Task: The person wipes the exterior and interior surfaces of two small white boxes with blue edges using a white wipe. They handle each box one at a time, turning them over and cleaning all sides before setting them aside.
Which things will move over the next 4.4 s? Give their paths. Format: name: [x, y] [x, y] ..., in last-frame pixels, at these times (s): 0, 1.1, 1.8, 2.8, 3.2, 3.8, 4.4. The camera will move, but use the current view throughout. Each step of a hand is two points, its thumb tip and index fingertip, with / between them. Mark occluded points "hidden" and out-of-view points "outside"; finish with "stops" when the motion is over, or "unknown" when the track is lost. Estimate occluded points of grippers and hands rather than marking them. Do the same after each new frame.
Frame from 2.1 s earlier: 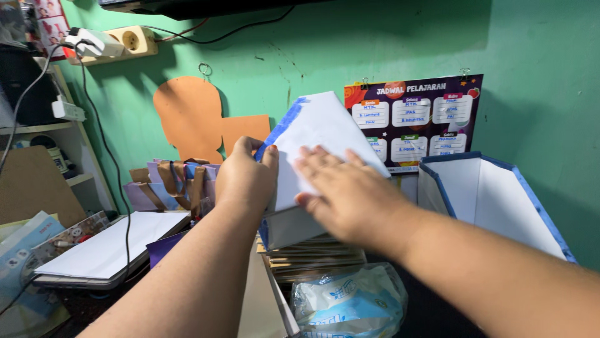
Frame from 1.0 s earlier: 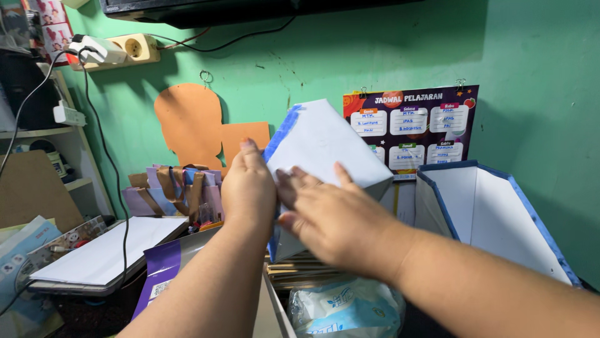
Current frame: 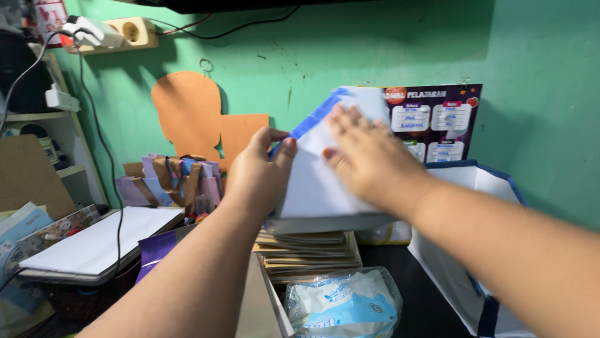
white file box with blue edges: [330, 161] [336, 164] [338, 156] [341, 182] [342, 147] [318, 144] [353, 118]
white wipe: hidden hidden [378, 128] [344, 232] hidden hidden hidden
left hand: [294, 139]/[285, 139] [296, 144]/[284, 144] [299, 135]/[276, 137] [308, 162]/[304, 143] [321, 173]/[266, 161] [298, 207]/[299, 214] [318, 166]/[257, 169]
right hand: [329, 156]/[335, 117] [350, 129]/[369, 96] [390, 128]/[375, 115] [347, 224]/[349, 229] [347, 215]/[330, 210] [349, 226]/[332, 214] [320, 190]/[320, 184]

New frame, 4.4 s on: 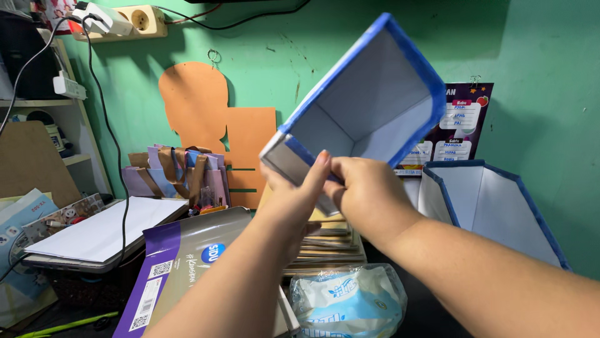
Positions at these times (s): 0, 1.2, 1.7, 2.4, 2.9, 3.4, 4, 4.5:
white file box with blue edges: [361, 113] [343, 181] [343, 177] [378, 133] [375, 139] [344, 148] [338, 146] [348, 151]
white wipe: hidden [323, 216] [322, 205] [390, 182] hidden hidden hidden hidden
left hand: [325, 160]/[262, 162] [297, 212]/[257, 179] [296, 198]/[266, 192] [325, 174]/[318, 184] [325, 170]/[308, 176] [291, 175]/[283, 184] stops
right hand: [326, 184]/[325, 178] [323, 240]/[318, 215] [317, 251]/[316, 206] [373, 188]/[398, 195] [379, 191]/[392, 196] [352, 226]/[355, 191] [343, 191]/[356, 200] [345, 188]/[365, 204]

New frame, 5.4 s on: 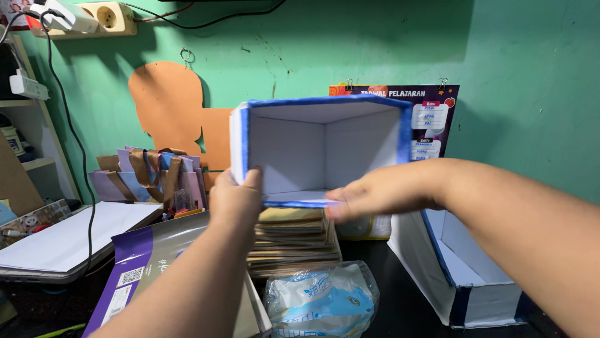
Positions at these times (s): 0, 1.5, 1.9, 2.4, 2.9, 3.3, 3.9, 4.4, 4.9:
white file box with blue edges: [323, 152] [312, 119] [319, 115] [312, 115] [297, 120] [301, 128] [311, 170] [310, 171] [305, 173]
left hand: [256, 173]/[251, 177] [294, 159]/[309, 164] [299, 156]/[310, 159] [294, 162]/[298, 160] [284, 163]/[292, 164] [276, 158]/[281, 164] [287, 165]/[266, 159] [272, 231]/[264, 198] [270, 235]/[260, 205]
right hand: [333, 216]/[333, 200] [317, 209]/[306, 166] [316, 178]/[308, 179] [322, 175]/[307, 166] [316, 173]/[309, 170] [306, 185]/[292, 179] [308, 235]/[310, 213] [314, 236]/[307, 216] [306, 241]/[302, 218]

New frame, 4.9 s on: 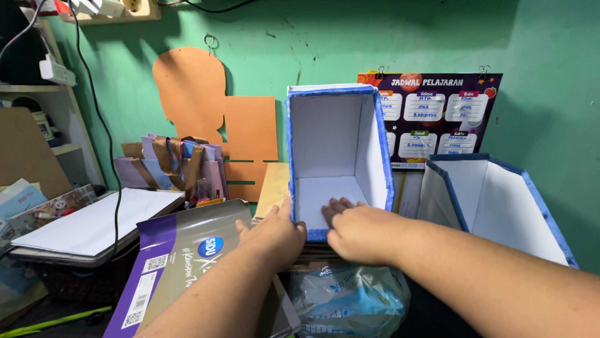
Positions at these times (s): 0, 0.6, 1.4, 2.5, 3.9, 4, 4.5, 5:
white file box with blue edges: [338, 161] [342, 159] [342, 156] [338, 154] [347, 152] [347, 152] [348, 154] [349, 159]
white wipe: hidden hidden hidden hidden [334, 220] [339, 193] [331, 200] hidden
left hand: [300, 225]/[289, 193] [306, 219]/[289, 195] [294, 165]/[296, 145] [313, 225]/[290, 177] [320, 232]/[296, 180] [319, 230]/[298, 184] [323, 229]/[299, 186] [329, 218]/[289, 183]
right hand: [337, 234]/[332, 209] [326, 221]/[328, 200] [320, 214]/[318, 199] [324, 210]/[313, 197] [349, 214]/[326, 213] [348, 194]/[330, 192] [344, 202]/[324, 199] [348, 215]/[327, 201]

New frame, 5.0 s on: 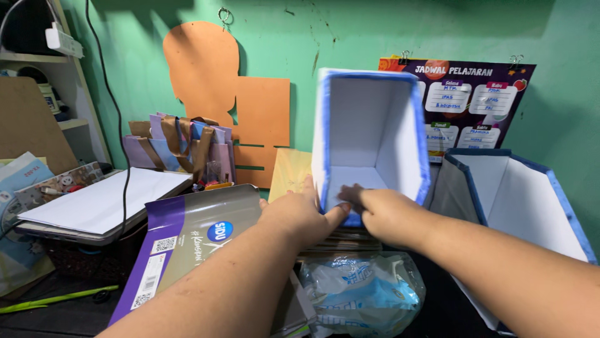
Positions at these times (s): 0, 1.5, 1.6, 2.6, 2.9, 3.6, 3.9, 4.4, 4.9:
white file box with blue edges: [370, 147] [357, 143] [357, 143] [361, 144] [361, 144] [360, 143] [357, 139] [362, 143] [362, 146]
left hand: [348, 210]/[304, 172] [331, 217]/[295, 163] [332, 218]/[296, 163] [333, 219]/[300, 167] [332, 219]/[300, 168] [330, 220]/[299, 169] [331, 217]/[297, 166] [334, 220]/[301, 169] [335, 219]/[302, 170]
right hand: [366, 208]/[342, 192] [353, 206]/[362, 207] [352, 203]/[357, 201] [349, 205]/[362, 213] [329, 188]/[329, 175] [320, 186]/[328, 168] [338, 197]/[324, 190] [351, 221]/[346, 220] [369, 215]/[373, 217]

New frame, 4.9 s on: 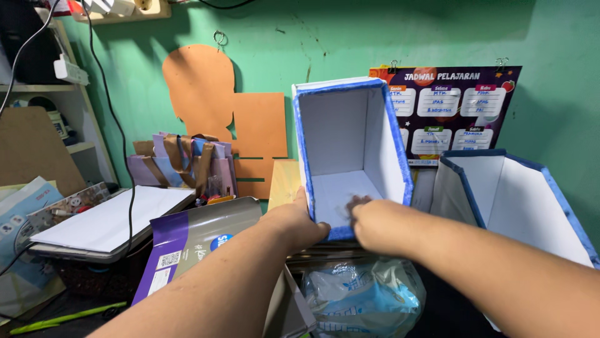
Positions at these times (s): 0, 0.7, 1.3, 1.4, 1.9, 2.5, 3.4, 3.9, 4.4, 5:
white file box with blue edges: [351, 158] [349, 156] [354, 158] [354, 156] [355, 158] [356, 153] [340, 170] [333, 165] stops
white wipe: hidden hidden [365, 203] [365, 198] [362, 197] [359, 196] [316, 192] [329, 202] stops
left hand: [327, 229]/[295, 182] [325, 231]/[295, 186] [328, 233]/[297, 193] [326, 232]/[298, 195] [329, 233]/[302, 205] [315, 211]/[309, 204] [300, 165]/[302, 149] [281, 189]/[272, 180] [284, 208]/[275, 186] [285, 208]/[268, 187]
right hand: [361, 224]/[366, 226] [340, 237]/[350, 236] [373, 247]/[360, 209] [374, 250]/[360, 207] [371, 249]/[345, 207] [372, 222]/[351, 204] [337, 189]/[326, 178] [326, 211]/[329, 189] [324, 211]/[322, 192] [326, 209]/[332, 195]

